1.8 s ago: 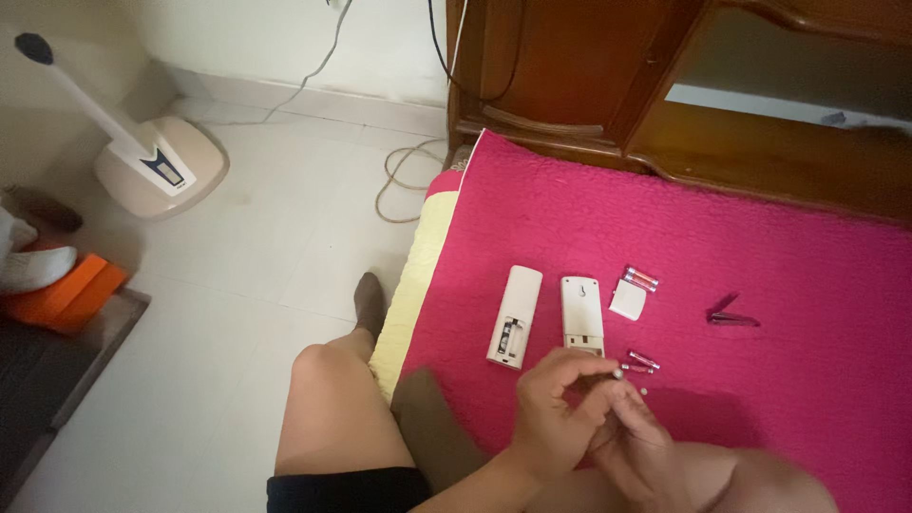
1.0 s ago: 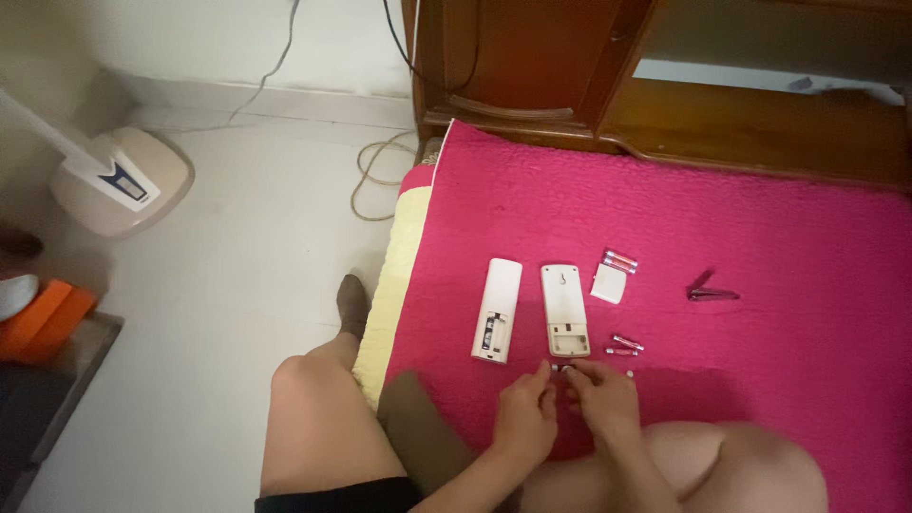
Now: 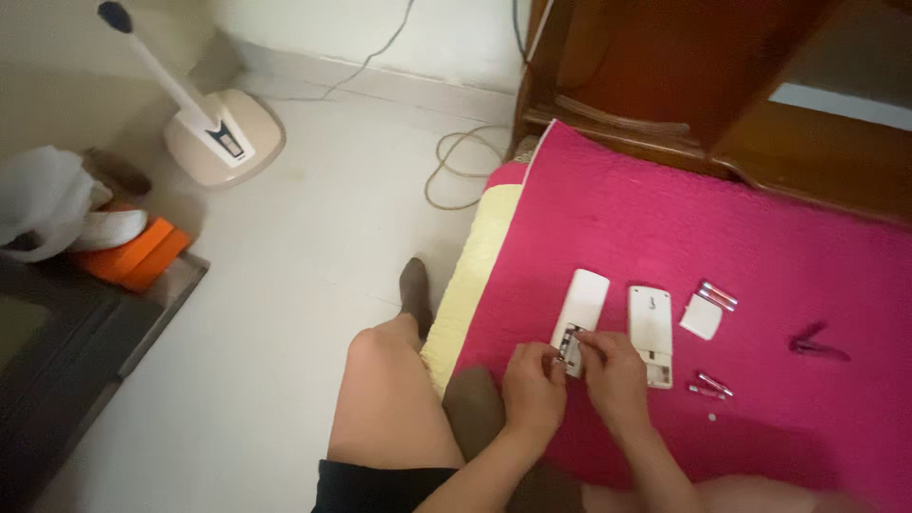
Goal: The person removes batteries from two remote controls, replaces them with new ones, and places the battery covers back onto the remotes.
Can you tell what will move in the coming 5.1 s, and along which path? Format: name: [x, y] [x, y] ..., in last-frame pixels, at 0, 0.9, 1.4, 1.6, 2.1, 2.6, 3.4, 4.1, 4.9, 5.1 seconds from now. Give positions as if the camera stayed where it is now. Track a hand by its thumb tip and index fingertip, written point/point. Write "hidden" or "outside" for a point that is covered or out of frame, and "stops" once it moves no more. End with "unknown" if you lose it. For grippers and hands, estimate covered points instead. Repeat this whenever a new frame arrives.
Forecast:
black battery: [566, 343] [554, 338] [560, 332] [587, 335] [630, 376] [626, 361] [635, 372] [636, 366] [634, 368] [625, 388]
left hand: [554, 363]/[549, 356] [551, 360]/[541, 340] [556, 362]/[544, 338] [562, 363]/[552, 335] [626, 381]/[626, 364] [614, 374]/[615, 359] [609, 371]/[627, 374] [604, 363]/[617, 366] [617, 381]/[616, 375] [611, 392]/[604, 387]
right hand: [585, 345]/[584, 336] [571, 329]/[573, 324] [563, 333]/[571, 328] [604, 325]/[600, 322] [636, 372]/[620, 366] [645, 376]/[636, 358] [629, 382]/[635, 367] [642, 379]/[646, 365] [691, 374]/[687, 369] [705, 376]/[700, 371]

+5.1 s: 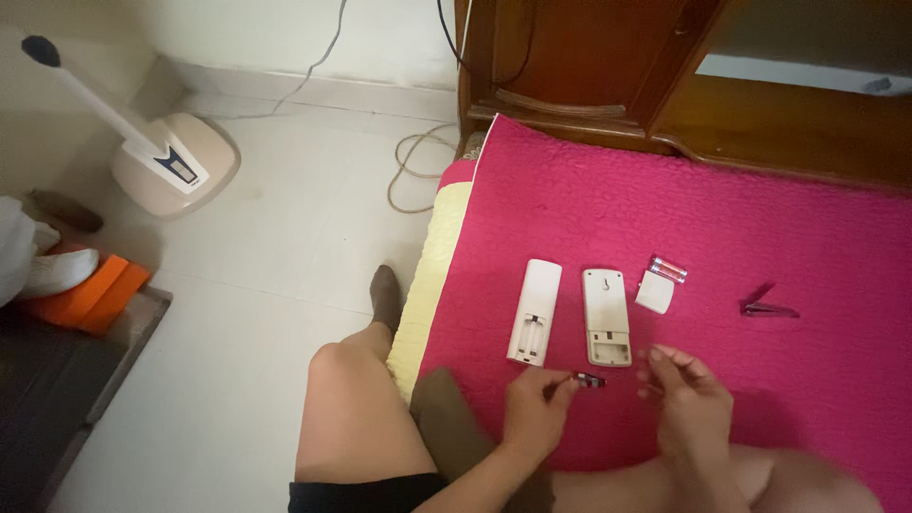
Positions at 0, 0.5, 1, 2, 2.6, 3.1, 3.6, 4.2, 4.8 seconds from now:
black battery: [594, 382] [594, 382] [594, 382] [579, 363] [610, 356] [605, 355] [601, 355] stops
left hand: [573, 383]/[567, 379] [569, 392]/[564, 391] [567, 399]/[568, 373] [569, 403]/[577, 376] [585, 390]/[588, 360] [581, 395]/[583, 357] [579, 392]/[582, 355] [580, 398]/[582, 358] [576, 391]/[578, 355]
right hand: [660, 355]/[656, 350] [580, 389]/[582, 380] [604, 388]/[605, 384] [602, 376]/[598, 356] [624, 351]/[627, 343] [623, 353]/[624, 350] [623, 353]/[628, 347] [622, 358]/[623, 350] [612, 361]/[611, 353]

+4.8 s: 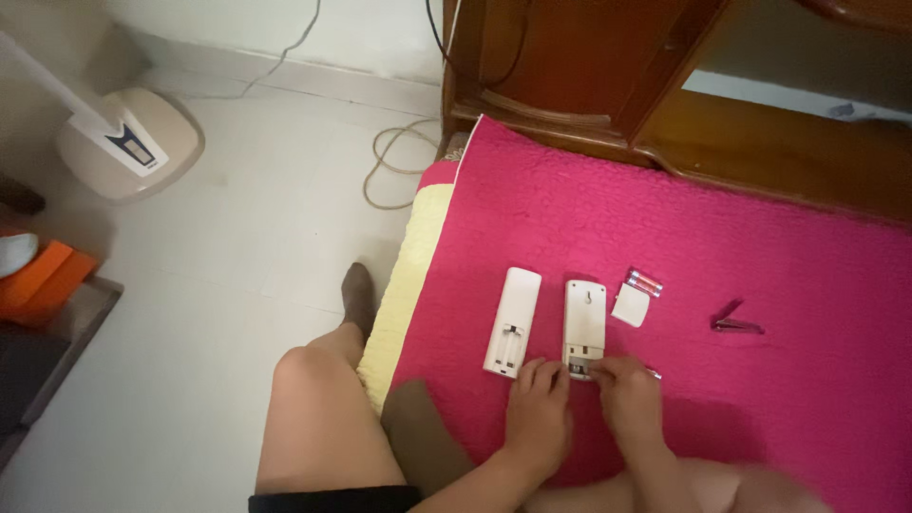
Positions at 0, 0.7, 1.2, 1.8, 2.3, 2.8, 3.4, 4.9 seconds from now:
black battery: hidden [568, 397] [568, 397] [573, 375] [588, 372] [597, 366] [594, 370] [590, 358]
left hand: [562, 403]/[565, 367] [557, 397]/[559, 382] [558, 405]/[555, 399] [575, 384]/[569, 366] [581, 377]/[581, 369] [590, 361]/[594, 354] [589, 379]/[593, 370] [584, 416]/[591, 373]
right hand: [596, 372]/[596, 364] [616, 370]/[617, 357] [594, 393]/[592, 385] [587, 393]/[580, 379] [584, 386]/[575, 383] [620, 376]/[620, 360] [622, 379]/[621, 360] [634, 380]/[637, 353]

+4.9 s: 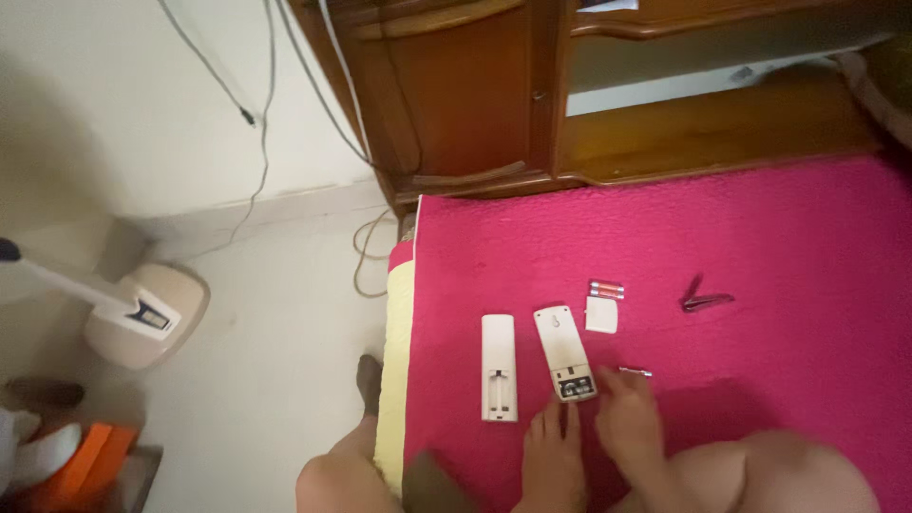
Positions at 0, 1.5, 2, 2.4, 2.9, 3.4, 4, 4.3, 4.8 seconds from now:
red and silver battery: hidden [516, 409] [499, 424] [478, 437] [475, 429] [480, 427] [479, 418] stops
red and silver battery: [636, 372] [636, 372] [636, 372] [636, 372] [636, 372] [636, 372] [636, 372] [636, 372] [602, 393]
left hand: [574, 442]/[565, 398] [503, 447]/[473, 412] [487, 440]/[476, 423] [480, 440]/[472, 426] [478, 442]/[474, 428] [481, 448]/[476, 429] [512, 451]/[506, 419] [577, 477]/[584, 445] [566, 470]/[563, 427]
right hand: [607, 391]/[602, 365] [528, 411]/[527, 396] [514, 426]/[520, 416] [500, 448]/[496, 434] [500, 437]/[501, 427] [503, 435]/[513, 430] [541, 406]/[541, 397] [612, 377]/[608, 346] [599, 400]/[608, 394]

